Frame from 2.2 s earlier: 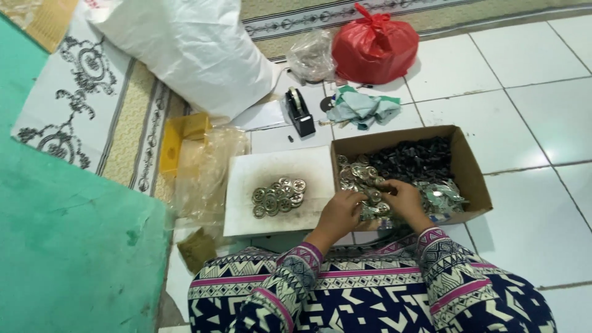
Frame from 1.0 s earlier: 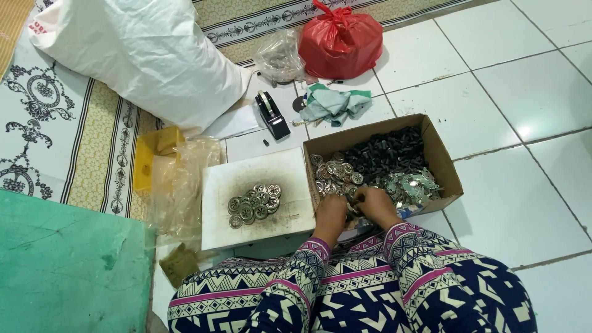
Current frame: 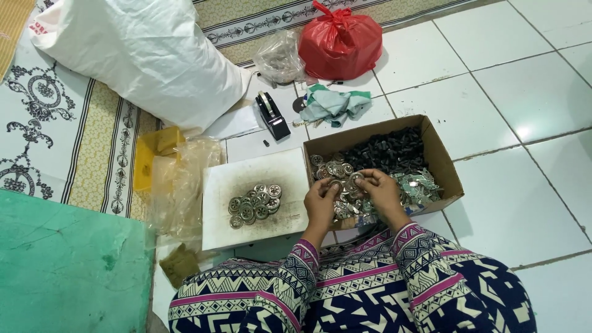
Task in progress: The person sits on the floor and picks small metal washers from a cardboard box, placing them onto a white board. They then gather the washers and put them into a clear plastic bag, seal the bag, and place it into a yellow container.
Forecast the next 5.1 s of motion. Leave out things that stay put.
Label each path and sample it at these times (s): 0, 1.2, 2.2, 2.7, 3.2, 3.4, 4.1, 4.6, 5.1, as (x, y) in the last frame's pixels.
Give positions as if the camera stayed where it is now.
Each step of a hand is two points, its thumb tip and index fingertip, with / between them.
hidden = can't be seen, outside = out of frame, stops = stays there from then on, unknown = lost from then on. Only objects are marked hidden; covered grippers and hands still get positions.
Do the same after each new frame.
small clear plastic bag: hidden hidden hidden hidden (166, 206) (149, 200) (262, 216) (306, 235) (295, 236)
handful of silver washers: (356, 181) (261, 192) hidden hidden hidden hidden hidden hidden hidden
left hand: (336, 186)/(331, 180) (248, 201)/(239, 190) (186, 208)/(178, 201) (149, 204)/(156, 219) (167, 213)/(155, 211) (136, 218)/(126, 222) (246, 192)/(250, 180) (298, 230)/(296, 224) (296, 230)/(285, 216)
right hand: (355, 181)/(357, 172) (260, 194)/(262, 184) (208, 214)/(205, 206) (155, 209)/(156, 191) (169, 199)/(177, 188) (152, 184)/(156, 175) (282, 236)/(278, 227) (326, 209)/(320, 197) (309, 228)/(311, 230)

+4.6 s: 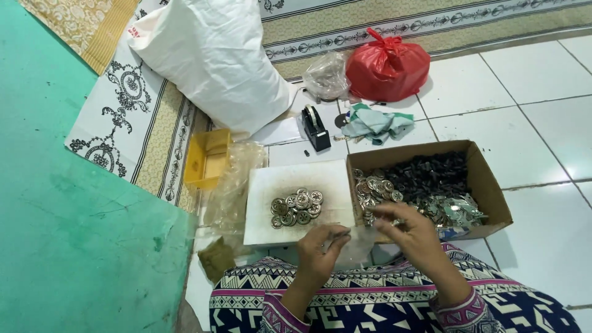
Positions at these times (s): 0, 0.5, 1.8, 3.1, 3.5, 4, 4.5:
small clear plastic bag: (355, 244) (341, 245) (317, 238) (276, 203) (279, 199) (287, 198) (286, 206)
small stack of metal washers: hidden hidden hidden hidden (302, 202) (316, 187) (290, 199)
left hand: (349, 238)/(348, 233) (343, 239)/(334, 224) (309, 240)/(303, 203) (266, 216)/(270, 199) (280, 209)/(271, 192) (282, 207)/(268, 191) (286, 205)/(270, 189)
right hand: (376, 222)/(371, 210) (357, 239)/(358, 241) (329, 240)/(325, 220) (300, 196)/(299, 188) (306, 208)/(302, 198) (317, 191)/(319, 181) (292, 201)/(289, 200)

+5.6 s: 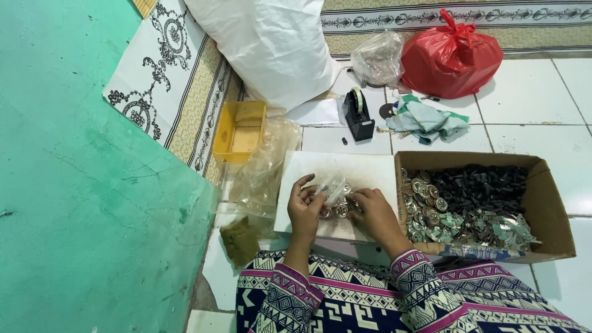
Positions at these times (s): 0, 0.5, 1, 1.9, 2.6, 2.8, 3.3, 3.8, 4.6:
small clear plastic bag: (332, 190) (336, 193) (338, 191) (333, 194) (337, 192) (336, 193) (333, 191) (336, 193) (348, 195)
small stack of metal washers: (352, 203) (358, 203) (367, 177) (337, 184) hidden hidden hidden hidden hidden
left hand: (324, 195)/(313, 178) (328, 196)/(318, 179) (331, 197)/(321, 178) (327, 193)/(313, 171) (326, 195)/(315, 174) (321, 196)/(312, 177) (318, 193)/(310, 179) (324, 193)/(318, 180) (341, 195)/(332, 183)
right hand: (349, 216)/(348, 198) (356, 213)/(356, 200) (371, 182)/(366, 167) (341, 185)/(336, 174) (352, 191)/(346, 164) (363, 184)/(364, 165) (347, 211)/(346, 190) (359, 211)/(355, 196) (361, 213)/(364, 204)

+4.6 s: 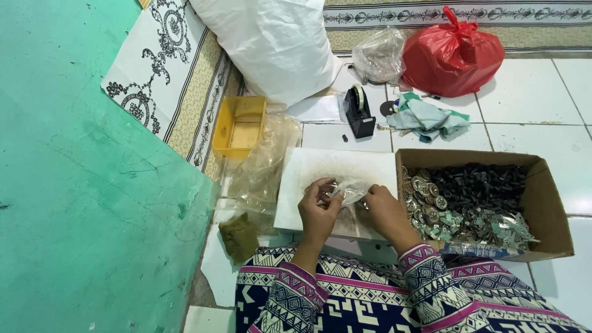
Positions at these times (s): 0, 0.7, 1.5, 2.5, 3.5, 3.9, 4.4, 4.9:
small clear plastic bag: (349, 192) (345, 192) (340, 190) (324, 184) (325, 187) (324, 189) (327, 187) (324, 191)
small stack of metal washers: (364, 203) (375, 175) (349, 181) hidden hidden hidden hidden hidden
small stack of metal washers: hidden hidden hidden (340, 197) (363, 173) (332, 183) (333, 177) (328, 185)
left hand: (341, 192)/(332, 181) (336, 188)/(328, 178) (335, 189)/(321, 173) (318, 186)/(303, 174) (317, 193)/(307, 171) stops
right hand: (361, 211)/(363, 202) (378, 181)/(375, 167) (353, 177)/(356, 159) (343, 205)/(337, 189) (362, 178)/(367, 160) (334, 189)/(335, 168) (334, 183)/(333, 160) (333, 190)/(321, 167)

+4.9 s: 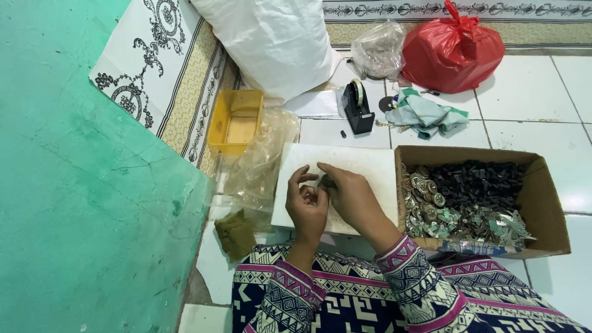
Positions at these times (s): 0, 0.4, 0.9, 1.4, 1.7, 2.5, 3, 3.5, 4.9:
small clear plastic bag: (322, 189) (323, 185) (310, 183) (297, 178) (312, 178) (333, 185) (332, 191) (327, 191) (320, 185)
small stack of metal washers: hidden hidden hidden (325, 195) (337, 192) (362, 174) (344, 170) (326, 178) hidden
left hand: (318, 189)/(305, 168) (314, 188)/(299, 169) (293, 186)/(274, 176) (288, 184)/(276, 181) (303, 181)/(289, 176) (321, 185)/(311, 175) (323, 185)/(312, 172) (319, 180)/(306, 169) (307, 185)/(291, 177)
right hand: (331, 187)/(319, 164) (337, 175)/(337, 149) (334, 168)/(332, 156) (322, 203)/(322, 189) (337, 200)/(334, 186) (356, 183)/(360, 170) (340, 171)/(345, 166) (332, 176)/(325, 173) (352, 205)/(343, 188)

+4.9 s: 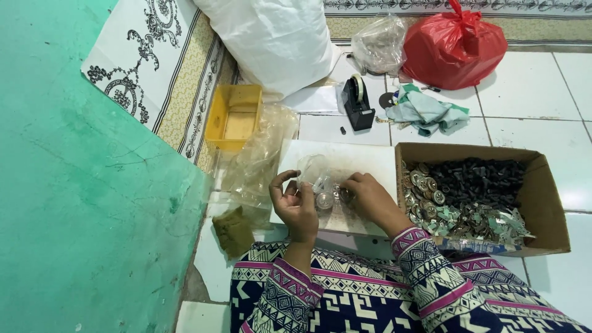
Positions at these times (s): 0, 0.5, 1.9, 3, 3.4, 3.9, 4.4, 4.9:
small clear plastic bag: (320, 183) (321, 183) (324, 185) (331, 184) (332, 184) (327, 192) (327, 194) (326, 187)
bunch of metal washers: (345, 194) (345, 192) (359, 186) (358, 197) (373, 165) (326, 172) (326, 176) hidden
left hand: (307, 183)/(291, 175) (309, 186)/(296, 177) (309, 185)/(297, 176) (323, 182)/(304, 166) (319, 180)/(303, 167) (309, 178)/(294, 166) (320, 185)/(301, 167) (313, 185)/(297, 170)
right hand: (352, 204)/(342, 186) (344, 201)/(340, 187) (355, 196)/(358, 184) (352, 212)/(357, 192) (362, 168)/(376, 153) (324, 182)/(328, 165) (326, 184)/(320, 169) (340, 177)/(331, 164)

